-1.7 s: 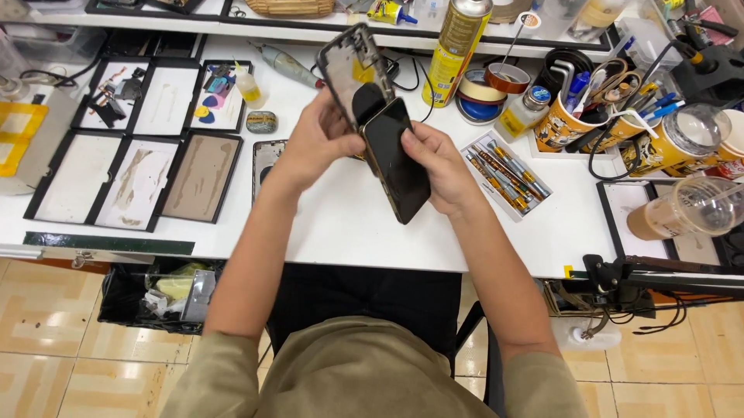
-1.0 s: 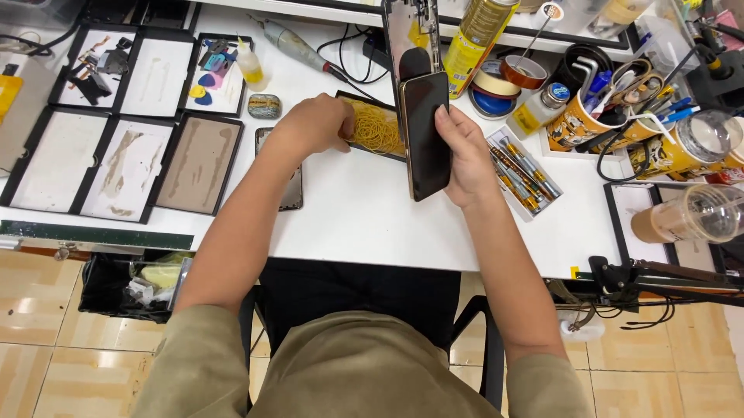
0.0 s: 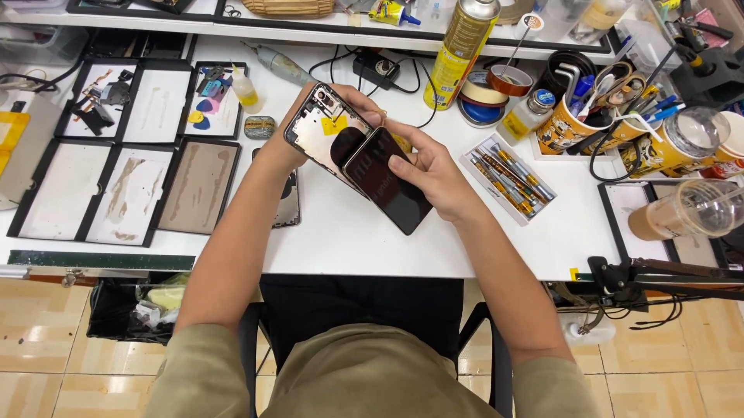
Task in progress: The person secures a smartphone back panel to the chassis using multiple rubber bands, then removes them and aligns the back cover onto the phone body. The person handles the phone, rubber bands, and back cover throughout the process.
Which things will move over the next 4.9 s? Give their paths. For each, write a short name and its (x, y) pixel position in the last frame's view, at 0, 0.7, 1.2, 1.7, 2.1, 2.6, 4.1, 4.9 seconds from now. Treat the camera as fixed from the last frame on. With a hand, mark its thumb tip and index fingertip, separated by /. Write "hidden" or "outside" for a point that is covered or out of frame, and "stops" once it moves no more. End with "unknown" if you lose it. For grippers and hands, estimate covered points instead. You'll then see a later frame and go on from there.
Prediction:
black smartphone held together with an open phone chassis: (359, 158) (375, 144) (401, 119) (423, 97) (411, 102) (399, 116) (449, 100) (365, 208)
yellow rubber band: hidden hidden hidden (425, 113) (423, 116) (404, 128) (429, 124) (377, 209)
left hand: (384, 124)/(383, 110) (344, 69)/(368, 82) (345, 98)/(367, 86) (405, 134)/(391, 118) (386, 96)/(377, 96) (382, 101)/(389, 96) (358, 103)/(347, 152) (346, 119)/(375, 157)
right hand: (388, 154)/(379, 116) (404, 146)/(392, 134) (426, 122)/(423, 108) (443, 113)/(456, 93) (435, 112)/(447, 89) (415, 125)/(419, 112) (468, 104)/(457, 90) (379, 197)/(363, 186)

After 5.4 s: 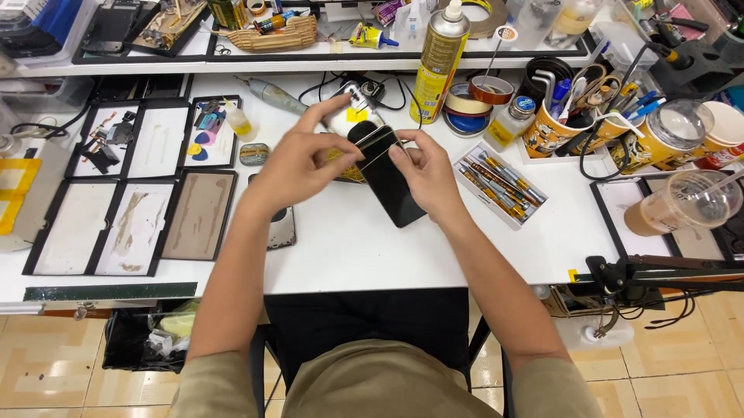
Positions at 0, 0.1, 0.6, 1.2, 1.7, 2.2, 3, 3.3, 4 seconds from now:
black smartphone held together with an open phone chassis: (378, 152) (382, 141) (377, 137) (386, 139) (381, 141) (382, 143) (365, 134) (371, 131) (371, 131)
yellow rubber band: (377, 147) (388, 137) (384, 139) (389, 136) (383, 139) (384, 141) (369, 133) (374, 130) (375, 133)
left hand: (353, 162)/(359, 158) (380, 175)/(391, 166) (352, 128)/(342, 114) (367, 142)/(366, 138) (373, 154)/(358, 129) (364, 131)/(371, 135) (347, 126)/(345, 116) (357, 130)/(354, 124) (357, 131)/(358, 123)
right hand: (390, 148)/(388, 134) (402, 142)/(404, 126) (399, 141)/(402, 127) (405, 138)/(411, 129) (400, 138)/(403, 134) (397, 137)/(391, 130) (379, 134)/(382, 103) (387, 132)/(392, 108) (386, 130)/(390, 108)

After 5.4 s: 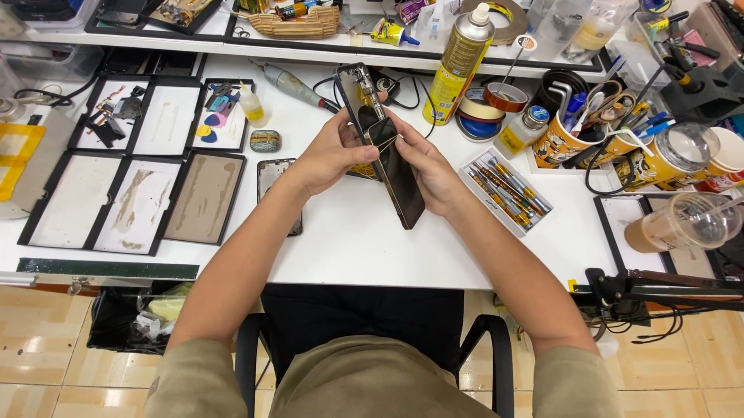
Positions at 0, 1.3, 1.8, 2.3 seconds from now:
black smartphone held together with an open phone chassis: (381, 144) (370, 143) (359, 170) (360, 173)
yellow rubber band: (385, 143) (376, 146) (368, 176) (369, 178)
left hand: (384, 153)/(376, 112) (349, 131)/(355, 126) (382, 135)/(381, 126) (381, 133)/(380, 131)
right hand: (396, 139)/(385, 112) (394, 149)/(379, 137) (384, 172)/(377, 135) (384, 173)/(379, 158)

